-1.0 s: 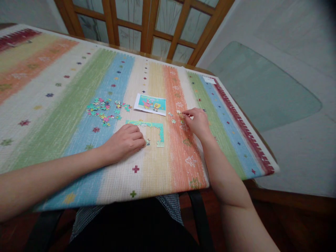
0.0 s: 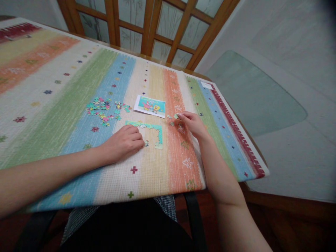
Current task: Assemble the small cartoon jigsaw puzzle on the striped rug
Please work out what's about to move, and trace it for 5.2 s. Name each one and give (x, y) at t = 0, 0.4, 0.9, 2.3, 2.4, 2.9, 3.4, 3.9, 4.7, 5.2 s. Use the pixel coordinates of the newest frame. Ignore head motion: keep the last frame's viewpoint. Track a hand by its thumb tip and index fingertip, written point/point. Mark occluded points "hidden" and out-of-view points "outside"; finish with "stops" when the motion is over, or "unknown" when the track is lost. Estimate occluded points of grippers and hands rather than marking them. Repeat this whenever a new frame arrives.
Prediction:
pale green jigsaw piece: (177, 115) (158, 137) (151, 143) (153, 147) stops
left hand: (143, 145)/(142, 147) (143, 145)/(142, 145) (143, 147)/(145, 146) (145, 150)/(147, 148) (145, 149)/(147, 148) (152, 149)/(149, 145) (153, 150)/(149, 144) (155, 151)/(151, 142) (153, 147)/(153, 145) (153, 147)/(152, 146)
right hand: (177, 114)/(176, 120) (157, 135)/(158, 139) (150, 140)/(152, 143) (160, 148)/(159, 144) (159, 148)/(159, 144) (159, 148)/(158, 144) (159, 147)/(157, 144) (159, 146)/(158, 144) (159, 147)/(157, 146) (161, 147)/(157, 150)

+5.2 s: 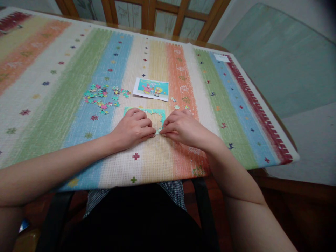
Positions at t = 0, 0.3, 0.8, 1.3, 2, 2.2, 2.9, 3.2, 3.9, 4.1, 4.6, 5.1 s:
green patterned jigsaw piece: (174, 99) (174, 99) (174, 99) (174, 99) (174, 99) (174, 99) (174, 99) (173, 100) (174, 100) (171, 99) (147, 122) (149, 119)
left hand: (155, 133)/(154, 132) (154, 133)/(154, 133) (151, 133)/(153, 127) (145, 137)/(142, 128) (144, 133)/(142, 128) (144, 132)/(142, 128) (136, 116)/(139, 112) (128, 106)/(132, 103) (127, 102)/(130, 99) (130, 104)/(133, 101) (144, 124)/(142, 127) (142, 127)/(140, 128)
right hand: (164, 133)/(161, 136) (164, 133)/(162, 137) (172, 119)/(167, 121) (168, 134)/(170, 135) (166, 133)/(167, 134) (166, 133)/(167, 134) (181, 104)/(178, 105) (177, 100)/(176, 99) (174, 102)/(177, 102) (172, 99)/(173, 100) (149, 124)/(146, 122) (151, 119)/(151, 121)

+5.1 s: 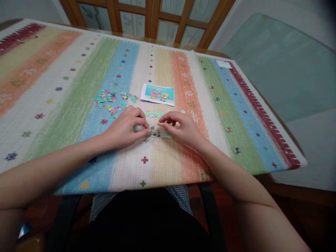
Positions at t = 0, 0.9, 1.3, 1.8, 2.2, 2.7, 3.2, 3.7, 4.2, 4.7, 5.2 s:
green patterned jigsaw piece: (158, 124) (151, 133) stops
light green jigsaw piece: (183, 111) (183, 111) (183, 111) (183, 111) (183, 111) (183, 111) (183, 111) (183, 111) (183, 112) (183, 111) (157, 125)
left hand: (151, 131)/(148, 132) (149, 132)/(143, 136) (149, 132)/(145, 136) (150, 134)/(146, 138) (149, 133)/(144, 137) (152, 135)/(146, 137) (148, 126)/(141, 132) (137, 109)/(132, 116) (139, 111)/(134, 118) (139, 112)/(134, 118) (152, 125)/(153, 124)
right hand: (159, 124)/(159, 125) (157, 138)/(154, 139) (157, 139)/(154, 139) (157, 139)/(154, 139) (157, 138)/(155, 140) (156, 139)/(155, 140) (187, 111)/(184, 110) (185, 113)/(185, 110) (183, 113)/(184, 113) (182, 113)/(187, 112) (159, 124)/(162, 125)

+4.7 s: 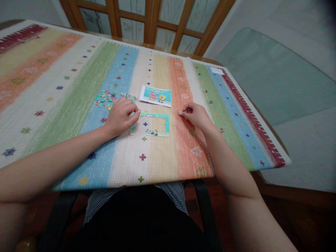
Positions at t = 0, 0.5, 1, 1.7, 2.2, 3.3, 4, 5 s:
light green jigsaw piece: (180, 112) (155, 123) (151, 125) (147, 130) (147, 132) (148, 132) (148, 132) hidden
yellow-green jigsaw piece: hidden hidden hidden hidden hidden hidden (189, 114) (151, 127)
left hand: (139, 111)/(134, 116) (150, 124)/(151, 123) (150, 121)/(145, 126) (145, 127)/(141, 129) (145, 128)/(139, 131) (145, 121)/(139, 124) (145, 120)/(139, 123) (146, 125)/(142, 128)
right hand: (179, 114)/(183, 113) (158, 123)/(160, 124) (155, 128)/(151, 131) (156, 131)/(152, 132) (155, 138)/(151, 139) (185, 112)/(183, 109) (186, 116)/(191, 115) (155, 128)/(150, 128)

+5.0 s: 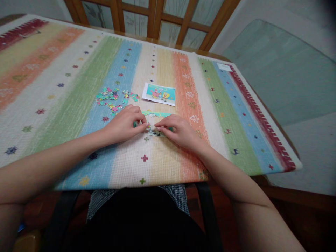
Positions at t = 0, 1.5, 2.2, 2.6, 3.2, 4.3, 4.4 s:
yellow-green jigsaw piece: (153, 127) (142, 133) stops
left hand: (149, 125)/(144, 127) (141, 116)/(137, 118) (145, 123)/(143, 122) (134, 129)/(132, 134) (135, 132)/(134, 131) (132, 132)/(137, 128) (132, 133)/(137, 129)
right hand: (157, 129)/(153, 128) (157, 138)/(154, 138) (157, 137)/(154, 138) (157, 138)/(154, 139) (157, 137)/(154, 138) (144, 137)/(144, 131) (140, 137)/(142, 130)

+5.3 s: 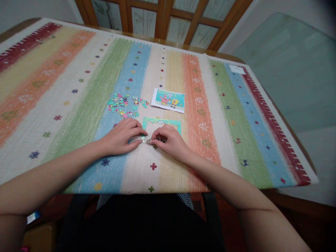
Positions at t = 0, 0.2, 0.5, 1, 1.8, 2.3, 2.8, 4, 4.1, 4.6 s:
left hand: (141, 141)/(146, 136) (142, 140)/(146, 137) (148, 139)/(144, 141) (147, 136)/(143, 141) (147, 138)/(143, 143) (148, 140)/(145, 140) (150, 143)/(147, 143) (145, 139)/(147, 136) (145, 142)/(148, 133) (146, 147)/(145, 137)

